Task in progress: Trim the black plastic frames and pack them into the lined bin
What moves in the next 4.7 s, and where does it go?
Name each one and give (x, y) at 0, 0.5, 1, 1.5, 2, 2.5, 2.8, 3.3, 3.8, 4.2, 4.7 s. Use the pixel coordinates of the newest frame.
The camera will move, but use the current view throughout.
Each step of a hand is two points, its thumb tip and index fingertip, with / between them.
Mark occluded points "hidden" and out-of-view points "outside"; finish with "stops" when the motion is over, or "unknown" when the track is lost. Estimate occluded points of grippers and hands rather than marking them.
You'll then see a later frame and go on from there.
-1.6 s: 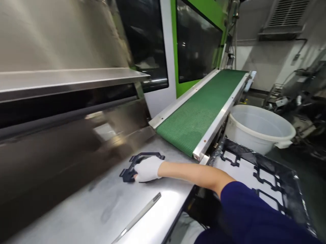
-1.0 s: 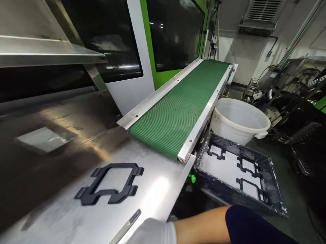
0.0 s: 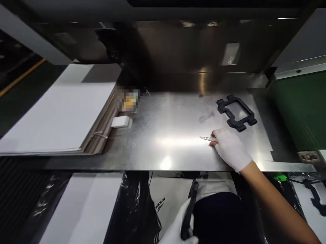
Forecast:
black plastic frame: (190, 210) (187, 205) (187, 203) (186, 203) (183, 205) (169, 207) (167, 205) (177, 213) (176, 214) (176, 213) (172, 208)
craft knife: (210, 139) (193, 211) (189, 217) (190, 215) (194, 191) (183, 205) (191, 199) (195, 224) (196, 222) (197, 219) (194, 209)
left hand: (195, 240)/(190, 201) (190, 226)/(193, 214) (193, 223)/(194, 221) (192, 219)/(193, 221) (182, 224)/(188, 216) (161, 210)/(172, 207) (183, 212)/(182, 210) (194, 225)/(188, 227) (193, 221)/(186, 230) (193, 220)/(187, 232) (190, 217)/(184, 219)
right hand: (214, 142)/(214, 140) (195, 210)/(205, 221) (190, 218)/(195, 228) (191, 215)/(195, 227) (190, 203)/(190, 195) (176, 212)/(177, 206) (189, 204)/(194, 211) (196, 223)/(202, 228) (198, 223)/(205, 230) (198, 219)/(206, 229) (190, 213)/(193, 220)

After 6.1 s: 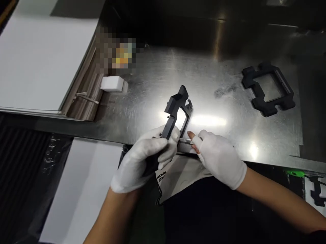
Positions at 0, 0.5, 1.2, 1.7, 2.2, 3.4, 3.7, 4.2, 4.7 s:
black plastic frame: (174, 122) (181, 116) (156, 146) (131, 164) (113, 181) (124, 195) (124, 199) (122, 209) (121, 211)
craft knife: (187, 142) (193, 127) (224, 121) (211, 122) (218, 111) (215, 131) stops
white sponge block: (112, 84) (112, 84) (112, 84) (112, 84) (112, 84) (103, 178) (99, 187) (89, 220) (93, 217)
left hand: (170, 141)/(177, 145) (179, 141)/(183, 146) (97, 168)/(120, 170) (80, 198)/(113, 193) outside/(146, 185) (131, 216)/(131, 208) (128, 226)/(135, 211) (127, 228)/(135, 212) (126, 228)/(133, 213)
right hand: (196, 142)/(194, 135) (203, 132)/(203, 131) (194, 133)/(170, 130) (212, 129)/(209, 116) (223, 110)/(225, 112) (118, 191)/(78, 190) (111, 196)/(74, 198) (109, 205)/(53, 219) unknown

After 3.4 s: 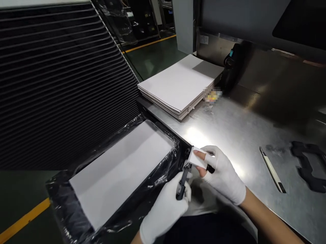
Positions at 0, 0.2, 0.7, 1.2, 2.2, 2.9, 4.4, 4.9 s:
black plastic frame: (184, 180) (184, 183) (182, 189) (182, 189) (184, 176) (185, 177) (188, 142) (200, 116)
white sponge block: (198, 158) (196, 162) (189, 178) (192, 178) (196, 177) (193, 179) (227, 171) (237, 137)
left hand: (183, 200)/(187, 193) (180, 207)/(188, 198) (181, 208)/(190, 198) (182, 207)/(190, 198) (187, 197)/(191, 176) (186, 198)/(189, 176) (203, 161)/(199, 148) (212, 129)/(205, 115)
right hand: (199, 172)/(192, 157) (197, 173)/(191, 160) (197, 177)/(187, 164) unknown

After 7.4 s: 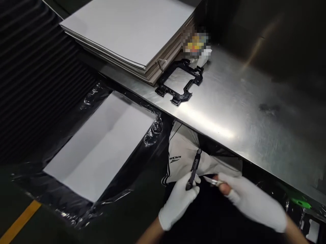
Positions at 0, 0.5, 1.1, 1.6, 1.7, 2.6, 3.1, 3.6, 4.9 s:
black plastic frame: (194, 169) (198, 171) (200, 170) (199, 170) (194, 172) (190, 173) (187, 167) (258, 112) (260, 138)
craft knife: (213, 181) (198, 183) (199, 181) (220, 181) (213, 190) (206, 189) (255, 187) (220, 132) (249, 119)
left hand: (198, 189)/(199, 185) (200, 190)/(198, 194) (203, 187)/(199, 192) (204, 187)/(202, 186) (204, 190)/(199, 186) (203, 187)/(195, 193) (190, 163)/(193, 188) (244, 107)/(238, 124) (228, 124)/(218, 142)
right hand: (222, 183)/(225, 195) (199, 185)/(204, 195) (200, 182)/(204, 194) (218, 184)/(220, 198) (216, 189)/(219, 202) (208, 190)/(211, 200) (261, 179)/(256, 188) (231, 136)/(228, 130) (274, 142)/(247, 135)

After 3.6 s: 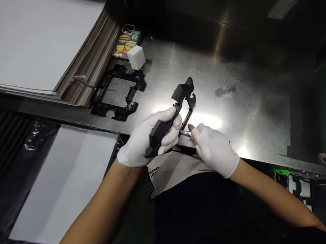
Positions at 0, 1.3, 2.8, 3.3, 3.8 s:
black plastic frame: (172, 117) (172, 140) hidden hidden hidden
craft knife: (186, 134) (212, 111) stops
left hand: (176, 108)/(177, 129) (150, 139)/(150, 161) (39, 109)/(51, 103) (38, 96)/(31, 96) (32, 91)/(36, 95)
right hand: (192, 136)/(191, 130) (218, 136)/(200, 133) unknown

